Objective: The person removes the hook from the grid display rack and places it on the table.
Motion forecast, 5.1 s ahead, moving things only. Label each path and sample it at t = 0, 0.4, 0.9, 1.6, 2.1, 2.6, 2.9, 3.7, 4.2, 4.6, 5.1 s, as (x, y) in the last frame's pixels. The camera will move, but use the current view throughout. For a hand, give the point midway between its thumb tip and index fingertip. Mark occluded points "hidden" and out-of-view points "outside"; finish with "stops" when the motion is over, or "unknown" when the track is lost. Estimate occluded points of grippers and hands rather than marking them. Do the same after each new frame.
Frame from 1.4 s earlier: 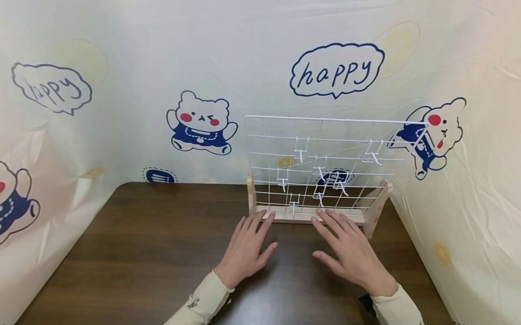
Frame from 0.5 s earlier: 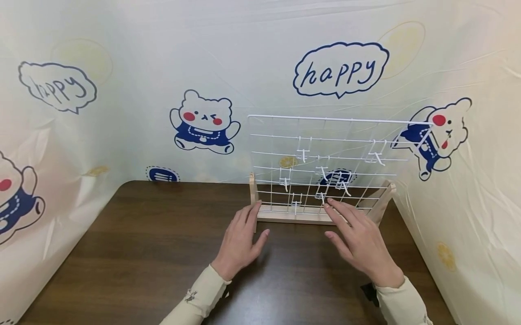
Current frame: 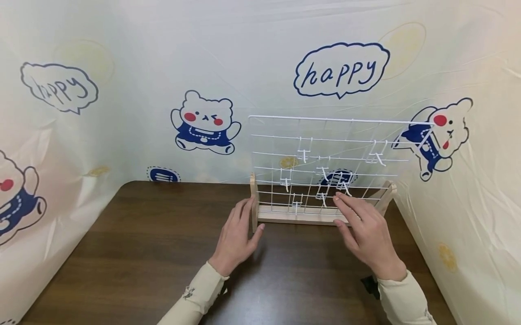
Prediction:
left hand: (251, 211) (249, 209) (242, 201) (240, 196) (239, 192) (240, 187) (240, 183) (243, 173) (246, 175) stops
right hand: (326, 209) (332, 203) (342, 195) (361, 183) (373, 173) (382, 166) (385, 163) (381, 160) (379, 159) (378, 158) (373, 159)

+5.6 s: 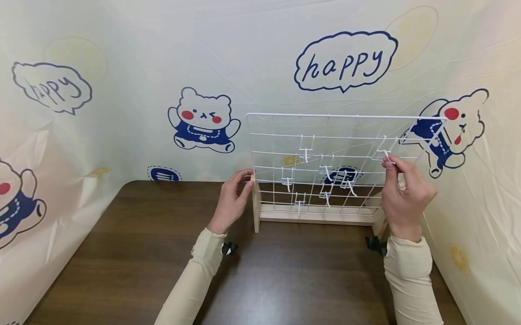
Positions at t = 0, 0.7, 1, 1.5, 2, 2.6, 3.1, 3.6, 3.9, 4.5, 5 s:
white wire hook: (386, 149) (392, 147) (390, 149) (388, 155) (388, 163) (383, 174) (376, 185) (372, 195) (368, 200) (363, 208) (356, 218)
right hand: (383, 157) (387, 155) (388, 157) (385, 164) (386, 175) (380, 188) (373, 197) (368, 205) (363, 209) (357, 219) (349, 225)

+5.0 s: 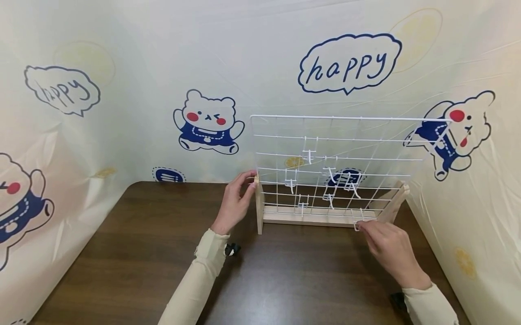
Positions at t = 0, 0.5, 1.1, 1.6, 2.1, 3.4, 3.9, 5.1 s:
white wire hook: (360, 220) (357, 226) (356, 233) (357, 238) (357, 241) (354, 245) (353, 245) hidden
right hand: (353, 227) (351, 231) (353, 236) (353, 241) (351, 243) (348, 258) (347, 259) (322, 234)

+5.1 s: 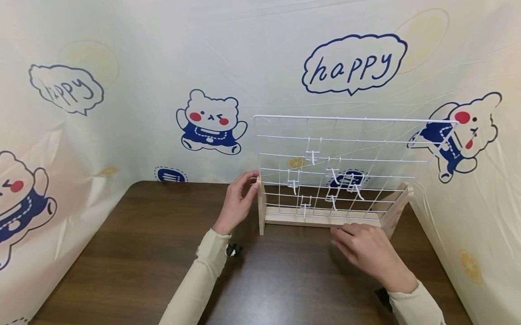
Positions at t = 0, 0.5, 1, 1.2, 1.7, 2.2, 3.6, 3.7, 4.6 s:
right hand: (325, 236) (320, 230) (316, 225) (316, 222) (312, 212) (312, 205) (317, 179) (316, 179) (310, 166)

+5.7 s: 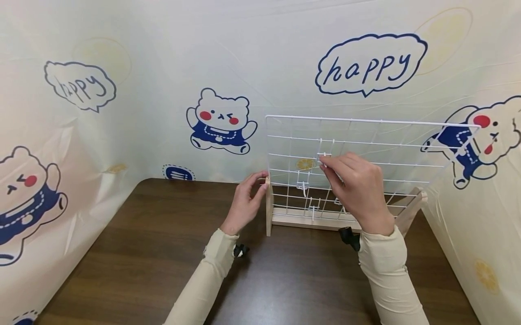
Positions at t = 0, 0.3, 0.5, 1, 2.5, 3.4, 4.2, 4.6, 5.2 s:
white wire hook: (325, 153) (325, 152) (325, 151) (329, 146) (333, 165) (328, 183) (323, 195) (324, 202) (326, 211)
right hand: (314, 163) (315, 162) (316, 161) (318, 157) (324, 179) (319, 196) (315, 207) (317, 214) (319, 223)

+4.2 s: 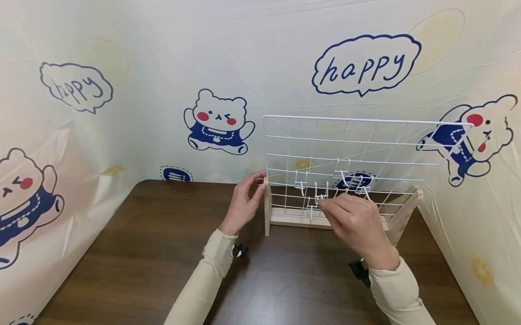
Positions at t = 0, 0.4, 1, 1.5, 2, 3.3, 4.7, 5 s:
white wire hook: (321, 194) (322, 201) (324, 210) (326, 217) (329, 224) (338, 234) (342, 237) (339, 239)
right hand: (313, 206) (315, 213) (317, 222) (320, 229) (321, 236) (333, 245) (333, 250) (330, 251)

